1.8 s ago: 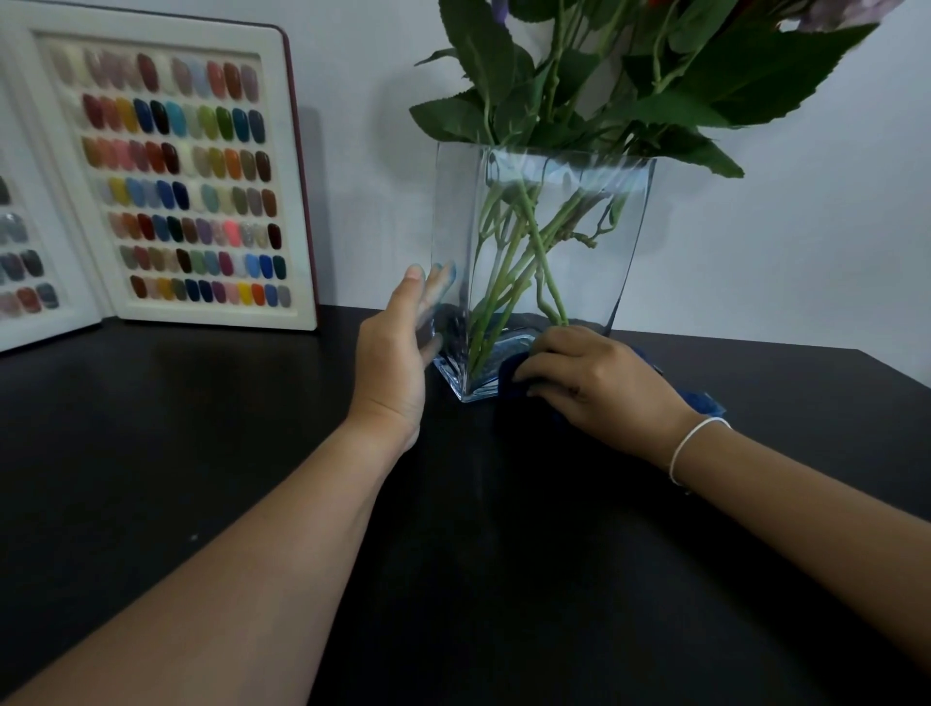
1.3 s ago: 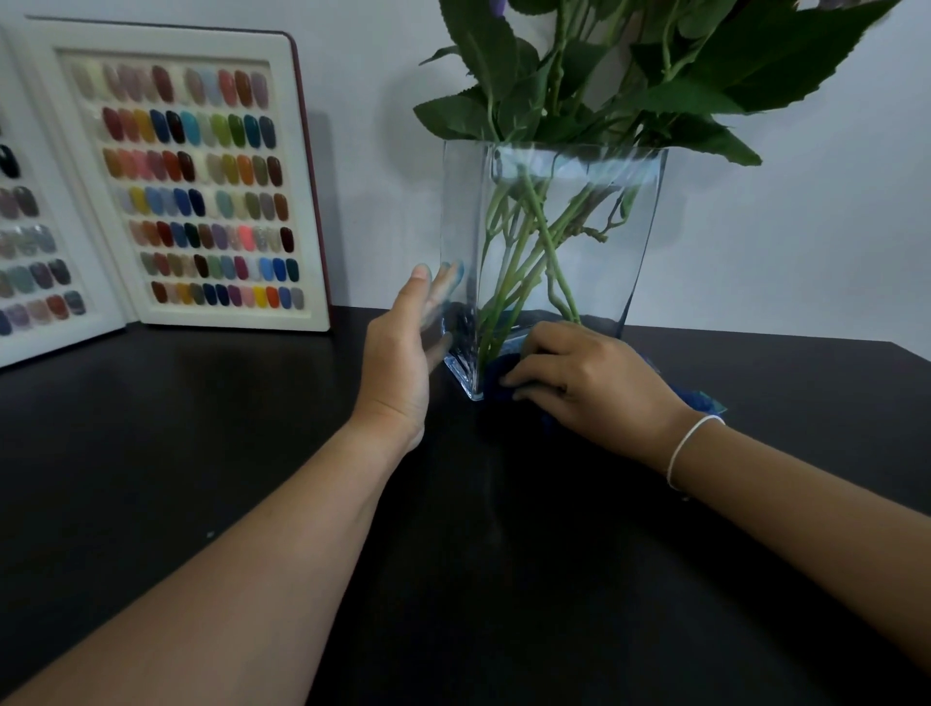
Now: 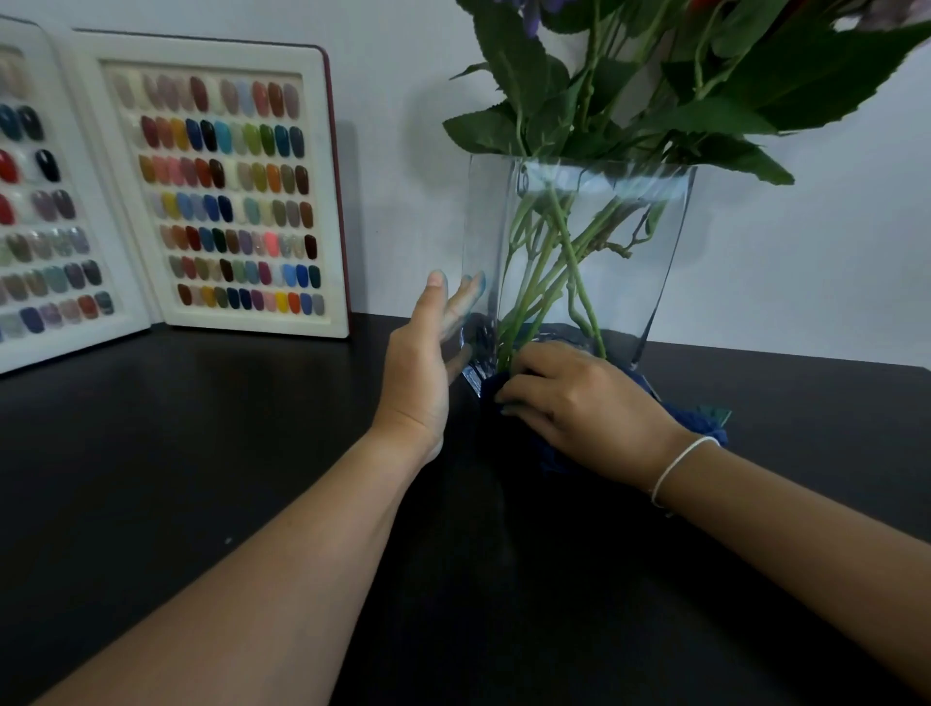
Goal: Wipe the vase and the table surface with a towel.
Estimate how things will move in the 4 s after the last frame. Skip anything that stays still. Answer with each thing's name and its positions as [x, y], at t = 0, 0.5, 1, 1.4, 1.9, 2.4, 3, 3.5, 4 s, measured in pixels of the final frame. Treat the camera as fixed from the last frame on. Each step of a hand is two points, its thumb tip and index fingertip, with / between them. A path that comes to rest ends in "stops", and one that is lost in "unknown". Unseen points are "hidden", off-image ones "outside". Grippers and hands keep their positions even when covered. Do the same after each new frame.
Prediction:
dark blue towel: [545, 451] [556, 399] [560, 448] [659, 455] [672, 463] [607, 459] [690, 454] [670, 395] [557, 399]
right hand: [513, 410]/[507, 399] [532, 332]/[527, 320] [524, 415]/[516, 406] [599, 405]/[588, 387] [635, 415]/[602, 373] [565, 421]/[545, 383] [639, 403]/[617, 382] [636, 332]/[624, 290] [540, 374]/[527, 327]

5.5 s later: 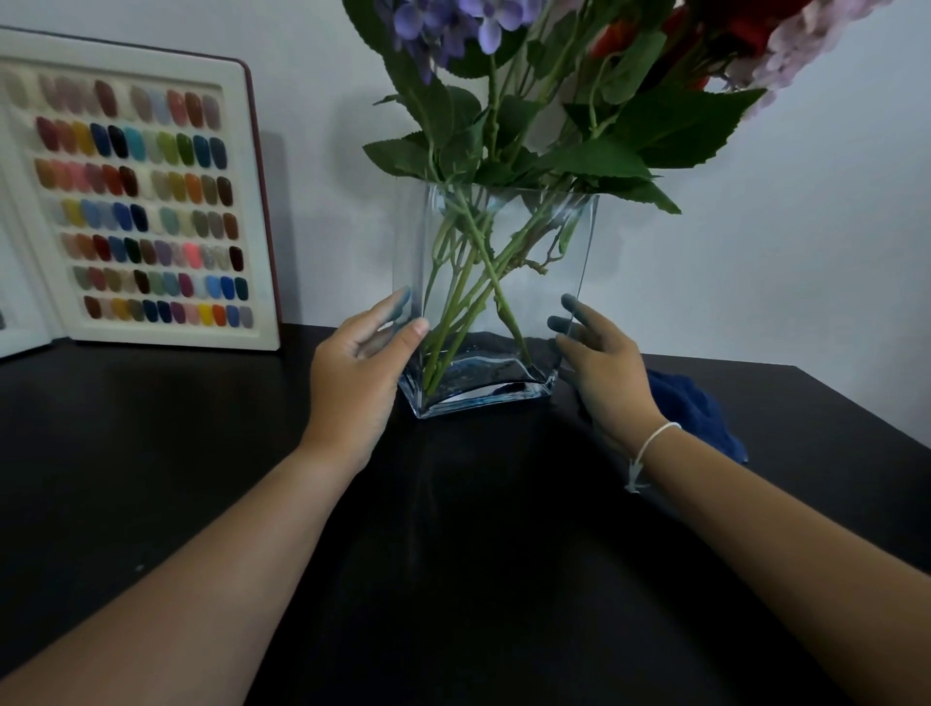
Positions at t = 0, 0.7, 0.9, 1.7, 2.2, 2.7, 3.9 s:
dark blue towel: [691, 410] [691, 410] [691, 410] [691, 410] [691, 410] [599, 378] [531, 394]
glass vase with flowers: [492, 291] [476, 281] [478, 279] [480, 279] [487, 265] stops
left hand: [424, 324]/[409, 283] [394, 296]/[389, 281] [394, 297]/[389, 283] [383, 298]/[402, 275] [383, 303]/[393, 279] [365, 418]/[360, 381] [352, 414]/[351, 377]
right hand: [560, 338]/[561, 296] [539, 344]/[538, 285] [540, 342]/[540, 284] [540, 345]/[540, 284] [592, 333]/[588, 288] [600, 386]/[591, 366] [514, 393]/[514, 377]

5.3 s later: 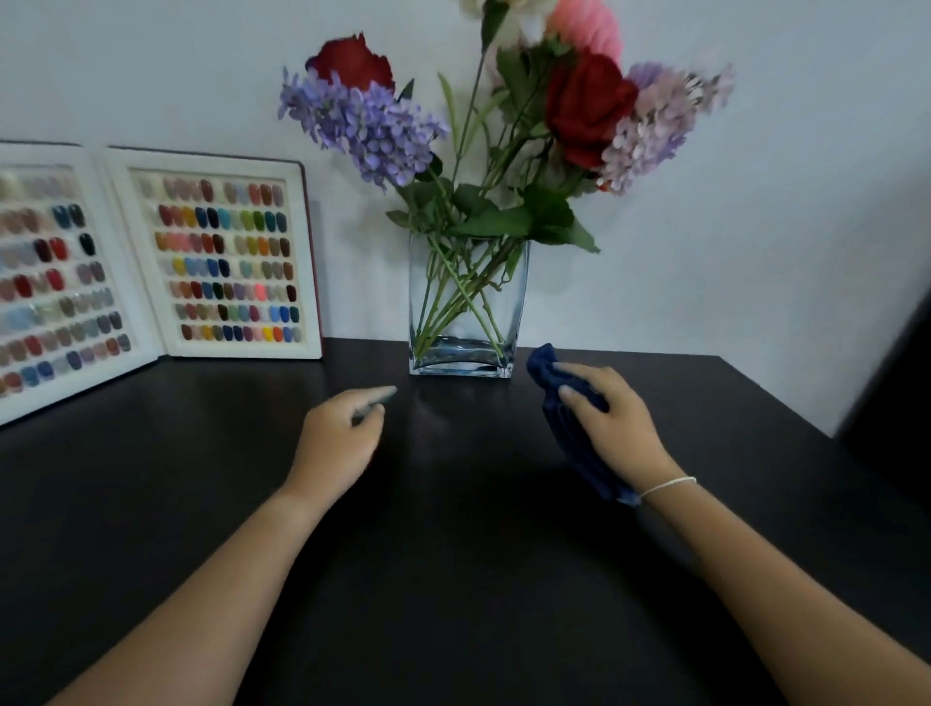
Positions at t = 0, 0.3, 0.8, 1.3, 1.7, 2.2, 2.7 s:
dark blue towel: [575, 422] [584, 470] [651, 559] [625, 511] [754, 507] outside outside
left hand: [379, 405]/[395, 382] [505, 451]/[512, 421] [585, 471]/[610, 450] [499, 332]/[522, 334] [639, 301]/[638, 310] outside outside
right hand: [563, 391]/[554, 362] [578, 413]/[610, 351] [629, 438]/[640, 374] [710, 396]/[673, 393] [848, 406]/[802, 411] outside outside

